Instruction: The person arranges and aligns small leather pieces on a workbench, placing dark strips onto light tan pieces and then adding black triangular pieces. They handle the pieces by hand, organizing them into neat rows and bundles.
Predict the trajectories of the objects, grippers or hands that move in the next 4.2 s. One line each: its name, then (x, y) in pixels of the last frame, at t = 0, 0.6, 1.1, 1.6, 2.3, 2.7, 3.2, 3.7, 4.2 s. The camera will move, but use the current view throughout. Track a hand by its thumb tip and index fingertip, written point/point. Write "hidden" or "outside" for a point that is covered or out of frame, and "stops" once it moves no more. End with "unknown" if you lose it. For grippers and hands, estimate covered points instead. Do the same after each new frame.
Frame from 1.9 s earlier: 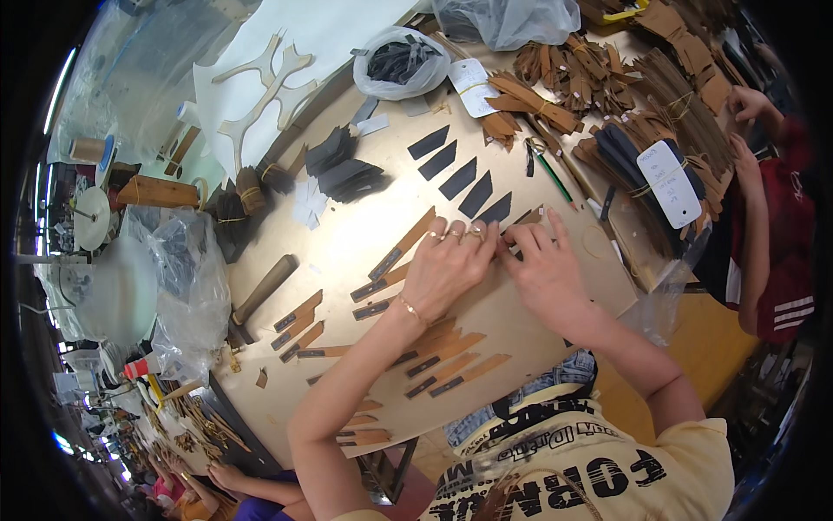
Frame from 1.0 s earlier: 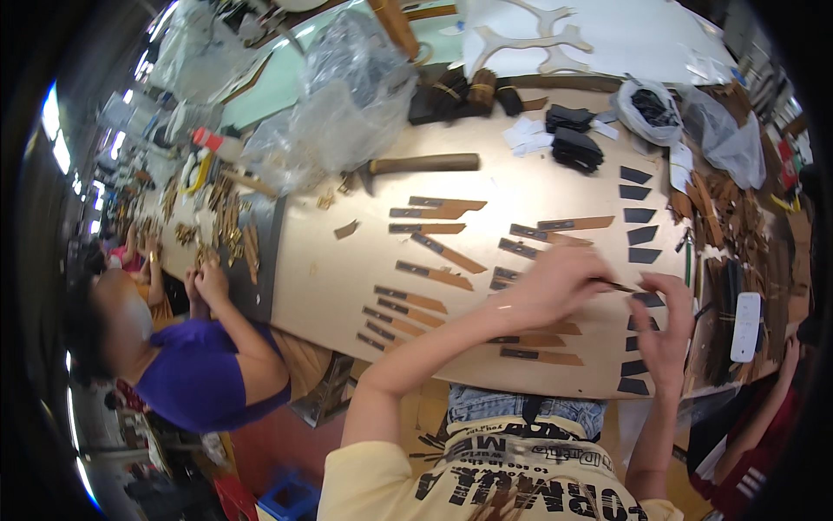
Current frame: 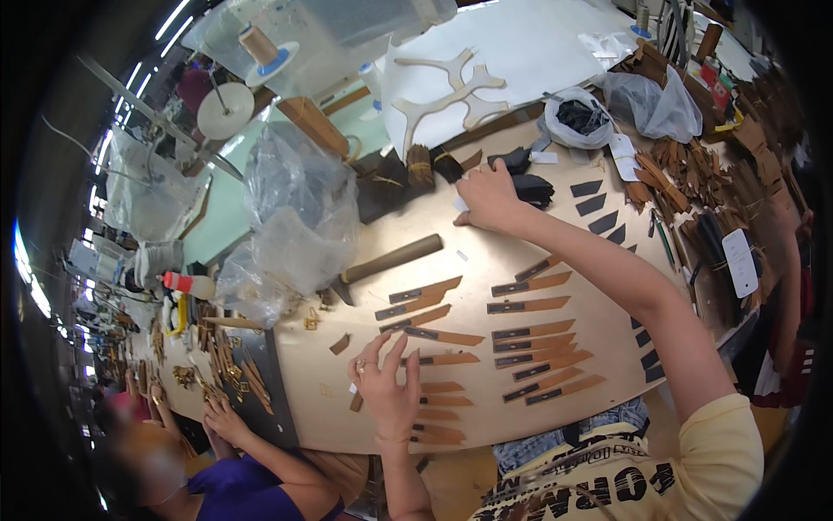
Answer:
tan leather strip with dark tab: (539, 267) (539, 267) (542, 275) (631, 316) (630, 296) (638, 303) (631, 304) stops
left hand: (414, 354)/(404, 337) (450, 354)/(447, 335) (520, 299)/(513, 265) (610, 330)/(610, 323) (612, 306)/(609, 296) (619, 318)/(612, 314) (610, 318)/(605, 317) stops
right hand: (459, 213)/(469, 194) (506, 256)/(506, 239) (562, 270)/(565, 262) (651, 346)/(638, 274) (643, 298)/(642, 286) (645, 304)/(648, 281) (643, 304)/(649, 274) stops

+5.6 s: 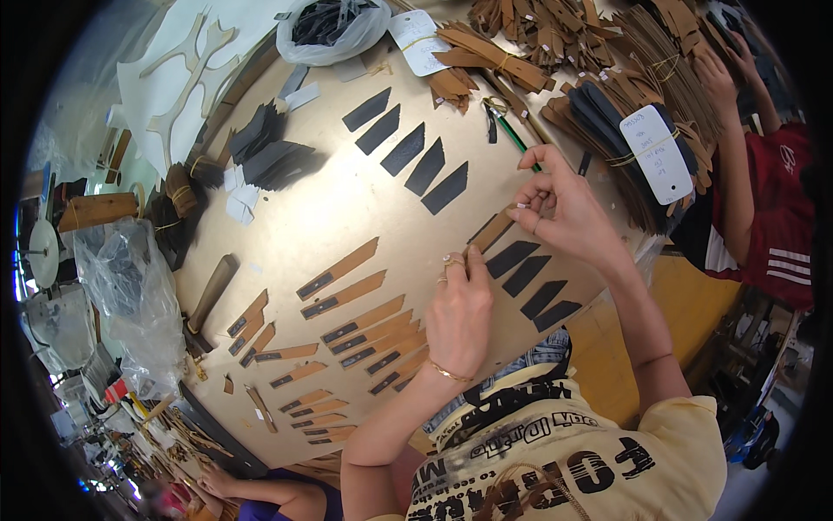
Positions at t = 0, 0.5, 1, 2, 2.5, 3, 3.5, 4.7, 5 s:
tan leather strip with dark tab: (491, 231) (490, 230) (503, 219) (503, 220) (500, 219) (492, 222) (490, 222) (486, 230) (502, 209)
small white patch: hidden hidden hidden hidden hidden (463, 230) (463, 235) (468, 230) (479, 212)
left hand: (468, 284)/(466, 248) (466, 276)/(468, 245) (485, 258)/(474, 240) (397, 229)/(385, 224) (249, 212)/(243, 204) (476, 251)/(472, 242) (476, 259)/(475, 242) (474, 270)/(464, 259) (489, 243)/(472, 229)
right hand: (517, 212)/(525, 168) (530, 239)/(508, 214) (487, 254)/(490, 231) (509, 222)/(507, 216) (504, 219)/(505, 216) (496, 224)/(498, 218) (495, 223)/(496, 218) (507, 252)/(491, 238) (526, 198)/(522, 173)

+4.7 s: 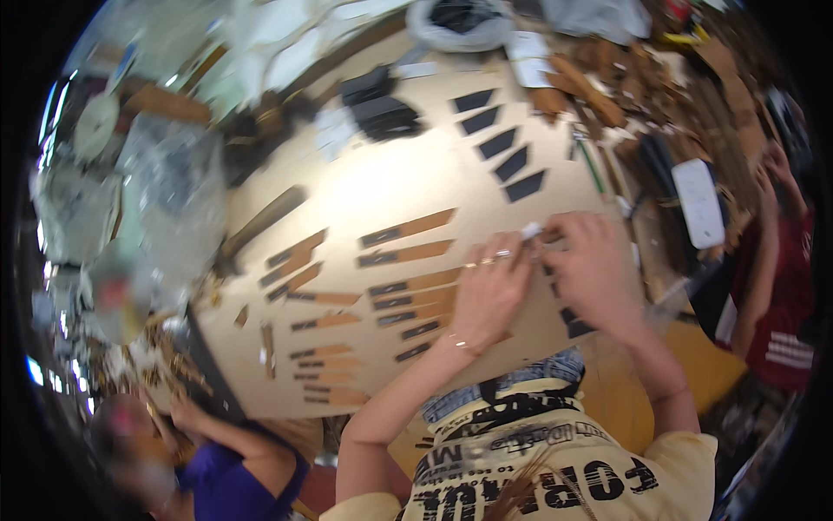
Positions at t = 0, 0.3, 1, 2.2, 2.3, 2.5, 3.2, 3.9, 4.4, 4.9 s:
tan leather strip with dark tab: (544, 236) (561, 222) (271, 342) (254, 350) stops
tan leather strip with dark tab: (407, 228) (407, 228) (407, 228) (415, 219) (426, 222) (511, 265) (554, 276) (546, 268) (546, 267) (559, 262)
small white patch: (530, 231) (541, 219) (276, 364) hidden hidden hidden hidden hidden hidden hidden
left hand: (525, 268)/(520, 255) (543, 248)/(532, 231) (261, 347)/(259, 342) (404, 214)/(407, 202) (409, 217)/(415, 208) (497, 276)/(497, 278) (539, 283)/(532, 275) (529, 275)/(518, 268) (526, 279)/(517, 278) (527, 290)/(536, 267)
right hand: (558, 258)/(547, 243) (583, 217)/(585, 195) (528, 241)/(523, 208) (449, 225)/(453, 220) (455, 230)/(460, 226) (551, 251)/(550, 240) (576, 279)/(576, 268) (563, 267)/(567, 256) (563, 267)/(566, 257) (581, 259)/(585, 241)

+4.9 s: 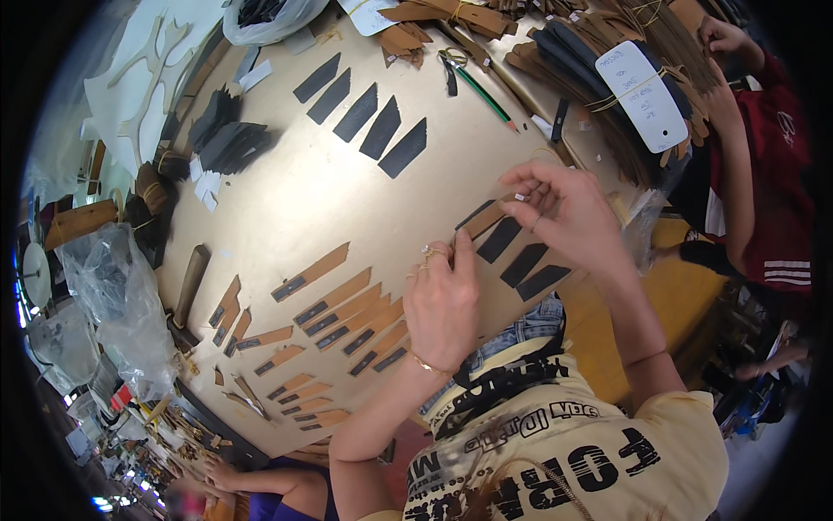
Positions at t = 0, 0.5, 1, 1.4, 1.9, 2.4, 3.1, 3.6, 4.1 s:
tan leather strip with dark tab: (483, 220) (484, 218) (477, 223) (471, 226) (483, 214) (514, 197) (478, 276) (457, 244) (467, 230)
left hand: (460, 260)/(461, 231) (457, 262)/(459, 233) (457, 250)/(444, 244) (458, 250)/(447, 240) (468, 230)/(466, 222) (463, 229)/(458, 233) (463, 287)/(483, 267) (460, 260)/(453, 251) (444, 245)/(440, 256)
right hand: (510, 207)/(509, 184) (515, 200)/(519, 173) (533, 209)/(506, 201) (502, 245)/(483, 224) (496, 238)/(497, 234) (525, 203)/(526, 219) (484, 324)/(478, 289) (501, 248)/(500, 238) (489, 222)/(488, 216)

